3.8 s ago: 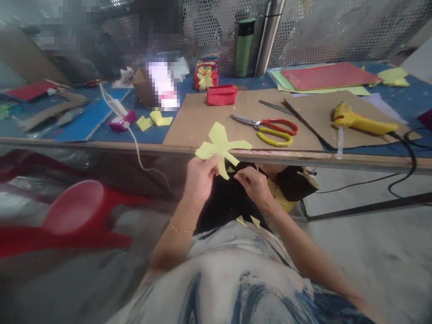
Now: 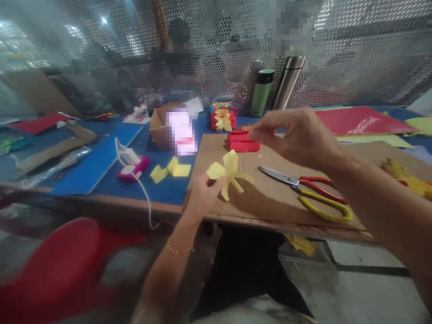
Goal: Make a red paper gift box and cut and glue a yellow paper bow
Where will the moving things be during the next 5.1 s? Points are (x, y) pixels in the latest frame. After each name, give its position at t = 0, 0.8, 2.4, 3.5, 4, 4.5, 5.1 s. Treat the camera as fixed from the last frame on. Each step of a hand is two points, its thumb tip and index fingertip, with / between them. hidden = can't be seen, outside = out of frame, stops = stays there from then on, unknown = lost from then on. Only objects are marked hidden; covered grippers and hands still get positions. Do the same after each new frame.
yellow paper bow cutout: (229, 175) (285, 173) (273, 160) (281, 162) (284, 161) (278, 162) (249, 167)
scissors with red and yellow handles: (307, 190) (307, 190) (333, 206) (335, 199) (337, 196) (328, 196) (295, 166)
left hand: (227, 179)/(225, 185) (291, 175)/(280, 174) (266, 160)/(259, 157) (278, 162)/(272, 160) (280, 161)/(274, 159) (275, 163)/(269, 162) (247, 166)/(238, 168)
right hand: (249, 132)/(252, 142) (276, 179)/(293, 185) (314, 210)/(306, 202) (318, 198)/(312, 206) (321, 196)/(312, 205) (313, 198)/(305, 201) (303, 171)/(303, 170)

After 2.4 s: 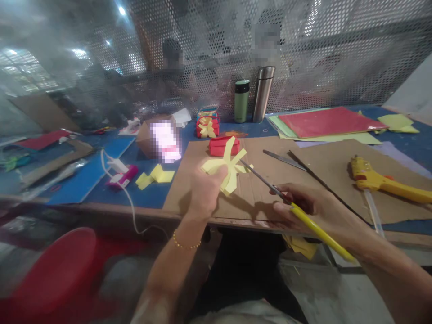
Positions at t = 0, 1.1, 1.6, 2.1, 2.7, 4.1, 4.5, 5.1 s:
yellow paper bow cutout: (229, 166) (241, 166) (243, 165) (239, 167) (215, 172) (220, 188) stops
scissors with red and yellow handles: (289, 203) (292, 198) (293, 194) (290, 195) (270, 168) (276, 190) stops
small yellow paper trimming: hidden hidden hidden hidden (247, 172) (235, 160) hidden hidden
left hand: (229, 165)/(225, 163) (242, 166)/(240, 165) (245, 165)/(242, 164) (241, 167)/(238, 166) (217, 171)/(212, 173) (237, 161)/(236, 168) unknown
right hand: (272, 208)/(272, 202) (274, 197)/(276, 205) (275, 195)/(276, 204) (273, 198)/(273, 201) (275, 173)/(278, 172) (232, 163)/(239, 165) (228, 165)/(231, 162) (241, 156)/(241, 161)

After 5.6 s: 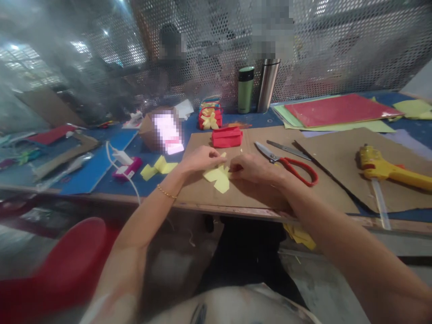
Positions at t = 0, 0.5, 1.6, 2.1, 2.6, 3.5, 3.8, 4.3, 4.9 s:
yellow paper bow cutout: (220, 175) hidden (226, 160) (226, 156) (235, 164) (250, 165) (247, 169) (247, 171) (245, 173)
yellow paper bow cutout: hidden hidden hidden (220, 155) (205, 159) (194, 165) stops
scissors with red and yellow handles: (287, 163) (276, 164) (263, 138) (274, 139) stops
yellow hot glue gun: (388, 169) (388, 169) (388, 169) (388, 169) (388, 169) (388, 169) (380, 165) (378, 149) (268, 158)
right hand: (232, 175)/(234, 176) (266, 162)/(272, 159) (266, 138)/(269, 136) (240, 153)/(239, 154) (238, 156)/(250, 164) (327, 152)/(317, 161) (375, 175)/(374, 172) (380, 162)/(369, 162) (287, 168)/(282, 176)

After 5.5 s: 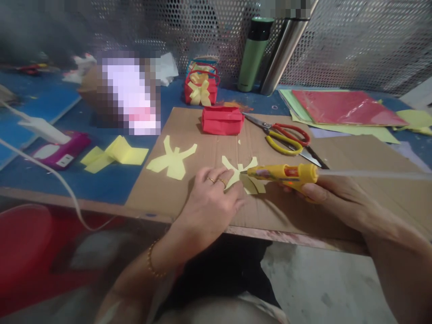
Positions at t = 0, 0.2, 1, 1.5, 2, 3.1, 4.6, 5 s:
left hand: (242, 196)/(240, 189) (241, 196)/(240, 190) (241, 196)/(240, 190) (221, 169)/(215, 171) (220, 161)/(224, 164) (226, 162)/(223, 161) (231, 165)/(237, 170) (234, 164)/(236, 169)
right hand: (296, 184)/(283, 187) (296, 184)/(284, 189) (299, 183)/(289, 194) (298, 185)/(286, 195) (302, 188)/(294, 198) (295, 185)/(281, 195) (302, 185)/(290, 197) (304, 186)/(298, 201)

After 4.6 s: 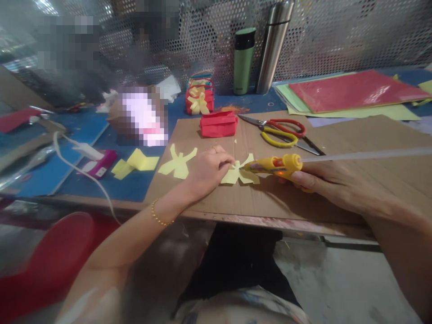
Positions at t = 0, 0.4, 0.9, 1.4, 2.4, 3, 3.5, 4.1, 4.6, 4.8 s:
left hand: (228, 163)/(234, 167) (231, 162)/(234, 166) (234, 164)/(232, 170) (232, 163)/(230, 170) (223, 164)/(233, 167) (222, 167)/(227, 166) (233, 192)/(236, 185) (233, 193)/(237, 183) (233, 192)/(237, 183) (233, 192)/(235, 188)
right hand: (285, 173)/(285, 187) (285, 173)/(291, 190) (288, 173)/(295, 190) (288, 171)/(296, 188) (284, 174)/(282, 187) (282, 174)/(282, 188) (288, 174)/(291, 188) (285, 174)/(277, 180) stops

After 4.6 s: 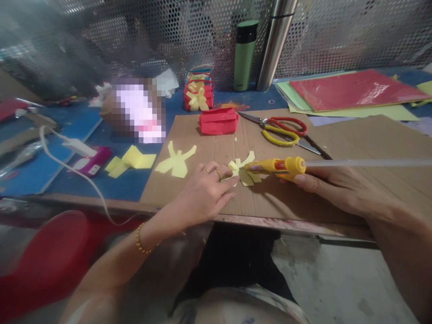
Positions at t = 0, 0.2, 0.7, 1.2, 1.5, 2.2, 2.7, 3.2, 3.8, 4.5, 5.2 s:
left hand: (233, 191)/(237, 183) (233, 192)/(235, 188) (246, 150)/(242, 157) (241, 156)/(248, 159) (239, 161)/(245, 167) (235, 165)/(238, 172) (236, 166)/(239, 171) (234, 167)/(238, 170) (235, 169)/(236, 176) (230, 162)/(234, 168) (230, 166)/(231, 169)
right hand: (286, 175)/(279, 180) (287, 176)/(278, 181) (288, 180)/(290, 193) (289, 182)/(289, 192) (291, 184)/(285, 192) unknown

